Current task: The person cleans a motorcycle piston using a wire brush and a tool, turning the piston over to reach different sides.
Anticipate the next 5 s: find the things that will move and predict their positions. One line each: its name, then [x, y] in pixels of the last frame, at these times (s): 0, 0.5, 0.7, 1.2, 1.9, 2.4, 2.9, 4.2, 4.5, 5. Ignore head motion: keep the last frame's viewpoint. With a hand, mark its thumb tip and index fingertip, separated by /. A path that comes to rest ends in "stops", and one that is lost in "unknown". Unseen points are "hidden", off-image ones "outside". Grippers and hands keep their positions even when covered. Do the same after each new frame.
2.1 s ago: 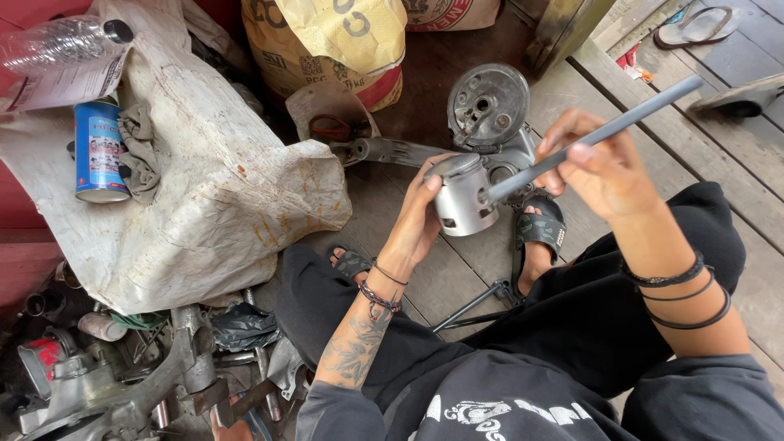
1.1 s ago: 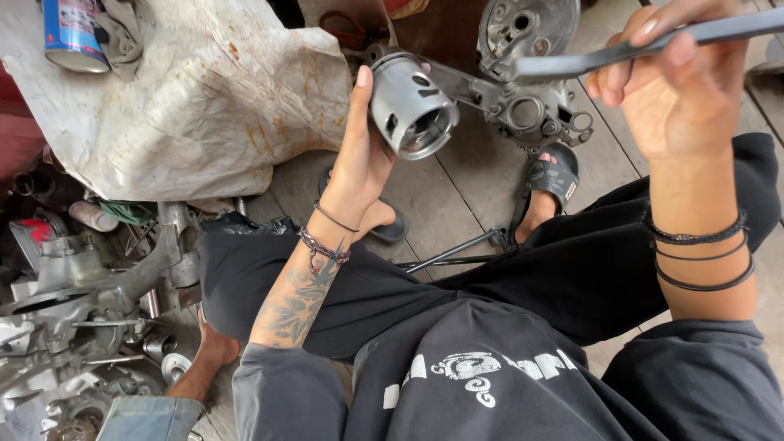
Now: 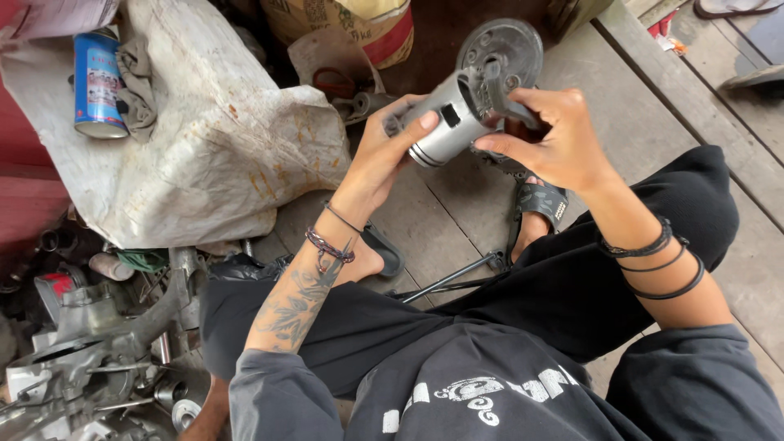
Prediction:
silver metal piston: [446, 121] [490, 128] [488, 119] [447, 148] [451, 101] [405, 80] [402, 78] [416, 69] stops
gray long-handled wire brush: [517, 113] [553, 107] [537, 112] [509, 117] [528, 69] [484, 32] [480, 22] [496, 19] [498, 28] [507, 29]
left hand: [434, 114]/[441, 108] [266, 249]/[266, 215] [300, 253]/[274, 234] [427, 127]/[457, 127] [425, 88]/[450, 77] [360, 48]/[439, 52] [359, 51]/[430, 52] [447, 105]/[401, 33] [445, 104]/[406, 40] [440, 105]/[402, 44]
right hand: [476, 146]/[497, 131] [507, 122]/[554, 124] [497, 125]/[536, 127] [476, 129]/[496, 137] [488, 84]/[518, 71] [439, 57]/[484, 34] [446, 43]/[478, 28] [447, 48]/[490, 28] [456, 48]/[498, 30] [456, 54]/[501, 33]

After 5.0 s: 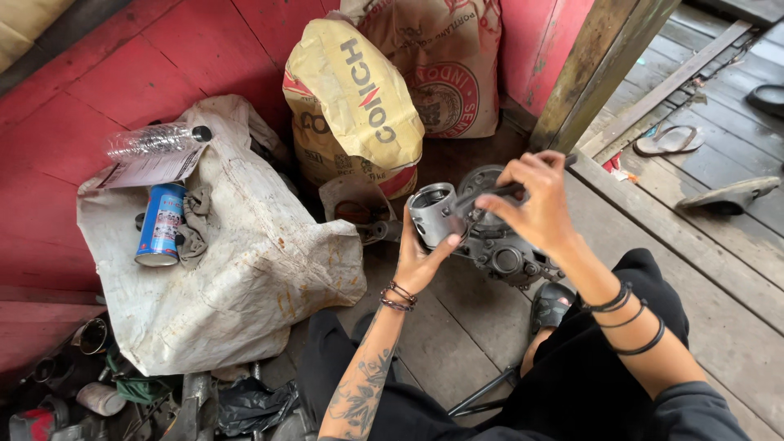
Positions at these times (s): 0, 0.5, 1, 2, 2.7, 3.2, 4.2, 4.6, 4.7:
silver metal piston: [436, 216] [427, 225] [424, 233] [427, 239] [430, 241] [434, 242] [440, 247] stops
gray long-handled wire brush: [507, 190] [502, 202] [494, 215] [492, 241] [504, 236] [509, 243] [515, 246] [518, 236] [510, 244]
left hand: [458, 240]/[423, 197] [395, 223]/[410, 195] [392, 215]/[423, 184] [406, 215]/[438, 204] [422, 226]/[444, 209] [424, 223]/[440, 209] [424, 228]/[439, 215] [429, 228]/[444, 214] [427, 227]/[445, 214]
right hand: [472, 207]/[502, 191] [471, 213]/[497, 205] [465, 238]/[489, 226] [468, 251]/[468, 261] [491, 233]/[479, 232] [487, 240]/[475, 239] [486, 250]/[472, 251] [490, 237]/[479, 236] [476, 254]/[469, 255]

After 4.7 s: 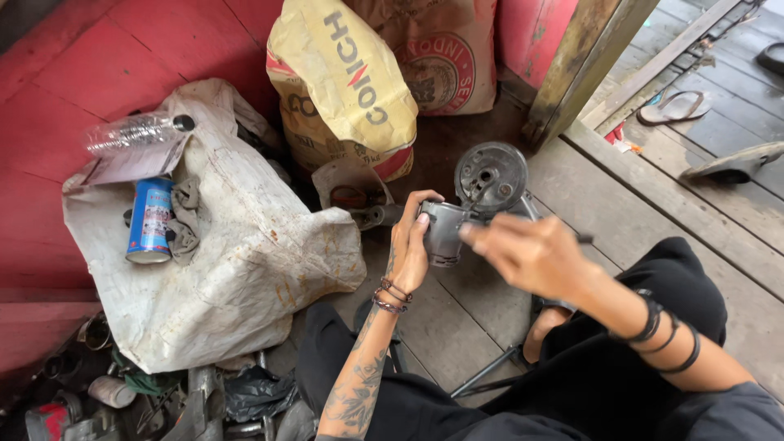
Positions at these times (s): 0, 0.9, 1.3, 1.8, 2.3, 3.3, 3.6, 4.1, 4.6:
silver metal piston: [442, 233] [443, 232] [444, 232] [459, 230] [473, 243] [460, 232] [450, 226] stops
gray long-handled wire brush: [512, 230] [521, 230] [520, 220] [525, 197] [536, 193] [538, 202] [553, 179] [549, 210] [538, 234]
left hand: [423, 215]/[443, 199] [416, 209]/[443, 195] [425, 210]/[444, 196] [451, 237]/[449, 182] [475, 258]/[475, 208] [472, 251]/[462, 205] [477, 250]/[451, 197] [461, 232]/[447, 197] [460, 229]/[469, 213]
right hand: [477, 242]/[469, 243] [493, 230]/[478, 228] [496, 220]/[481, 221] [499, 212]/[497, 204] [509, 216]/[522, 197] [491, 247]/[514, 218] [527, 177]/[541, 169] [506, 208]/[512, 209] [497, 239]/[502, 235]

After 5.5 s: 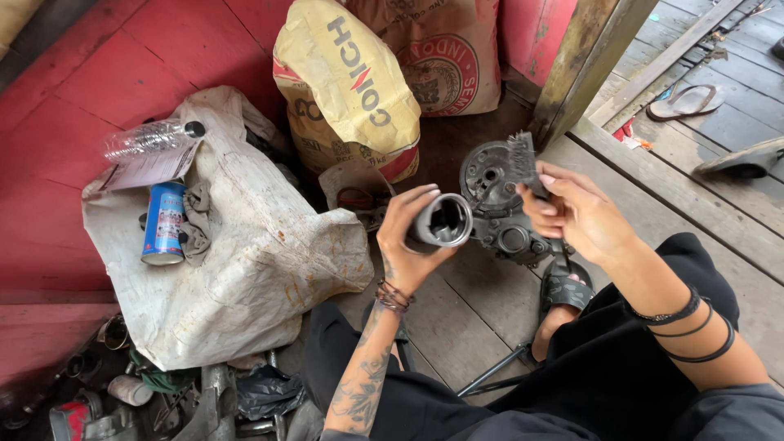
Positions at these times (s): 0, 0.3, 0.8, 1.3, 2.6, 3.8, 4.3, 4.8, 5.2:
silver metal piston: [441, 222] [428, 219] [439, 227] [451, 236] [459, 238] [458, 239] [464, 244] [467, 236] [466, 235]
gray long-handled wire brush: [540, 196] [548, 209] [595, 172] [549, 218] [561, 217] [563, 219] [598, 200] [535, 236] [543, 234]
left hand: [463, 232]/[437, 191] [461, 241]/[429, 185] [461, 248]/[441, 197] [477, 257]/[459, 201] [477, 261]/[468, 210] [481, 265]/[467, 209] [490, 265]/[469, 214] [496, 254]/[471, 215] [494, 253]/[468, 216]
right hand: [542, 182]/[517, 178] [550, 194]/[526, 192] [570, 179]/[538, 181] [523, 223]/[509, 225] [529, 220]/[511, 215] [527, 225]/[517, 225] [557, 207]/[566, 238] [489, 232]/[497, 243] [495, 230]/[499, 237]

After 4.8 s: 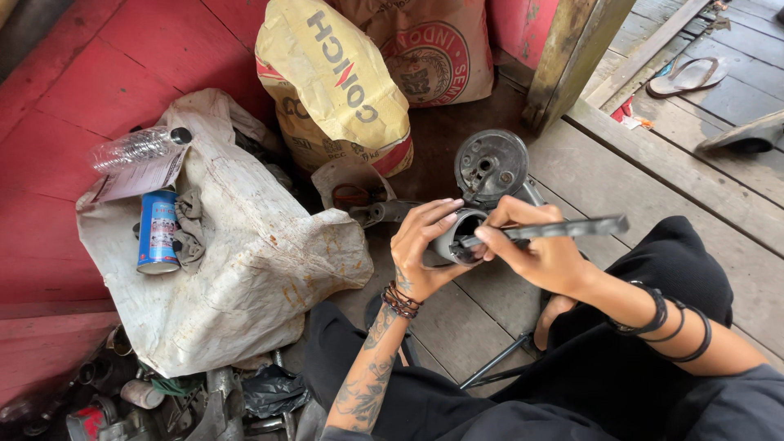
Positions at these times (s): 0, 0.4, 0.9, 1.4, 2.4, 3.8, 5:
gray long-handled wire brush: [527, 233] [536, 231] [520, 230] [524, 222] [519, 229] [544, 211] [519, 222]
left hand: [487, 253]/[460, 215] [485, 253]/[457, 216] [485, 253]/[459, 216] [485, 256]/[461, 215] [491, 257]/[468, 216] [467, 269]/[472, 214] [468, 247]/[468, 213]
right hand: [480, 231]/[489, 241] [486, 229]/[490, 235] [476, 228]/[485, 233] [477, 224]/[482, 231] [478, 230]/[485, 232] [502, 222]/[496, 229] [477, 223]/[488, 245]

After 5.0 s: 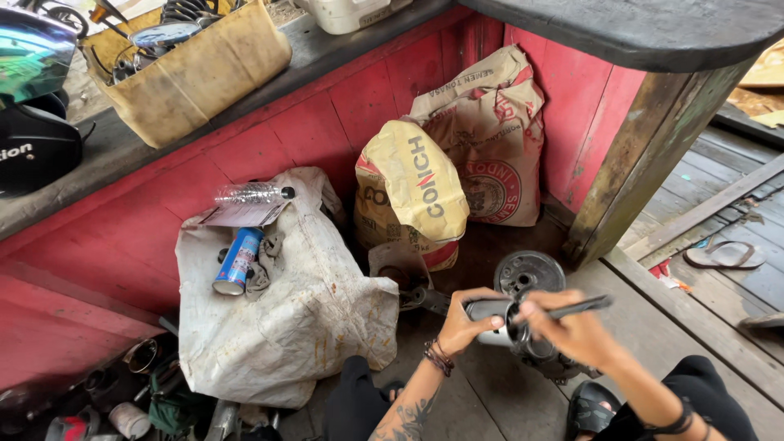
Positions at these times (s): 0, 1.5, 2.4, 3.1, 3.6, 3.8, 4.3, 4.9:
silver metal piston: [495, 322] [499, 316] [493, 326] [470, 310] [470, 298] [480, 308] [487, 310] [497, 320]
gray long-handled wire brush: [556, 314] [587, 324] [601, 348] [578, 349] [591, 317] [590, 319] [587, 319] [568, 330]
left hand: [508, 324]/[510, 299] [506, 319]/[518, 299] [505, 334]/[510, 312] [464, 307]/[480, 292] [466, 288]/[480, 280] [483, 298]/[494, 289] [484, 298]/[500, 295] [495, 308]/[511, 301]
right hand: [520, 304]/[525, 329] [552, 307]/[554, 332] [559, 335]/[559, 344] [550, 342]/[544, 345] [576, 317]/[576, 311] [557, 310]/[560, 312] [551, 312]/[553, 313] [529, 324]/[528, 322]

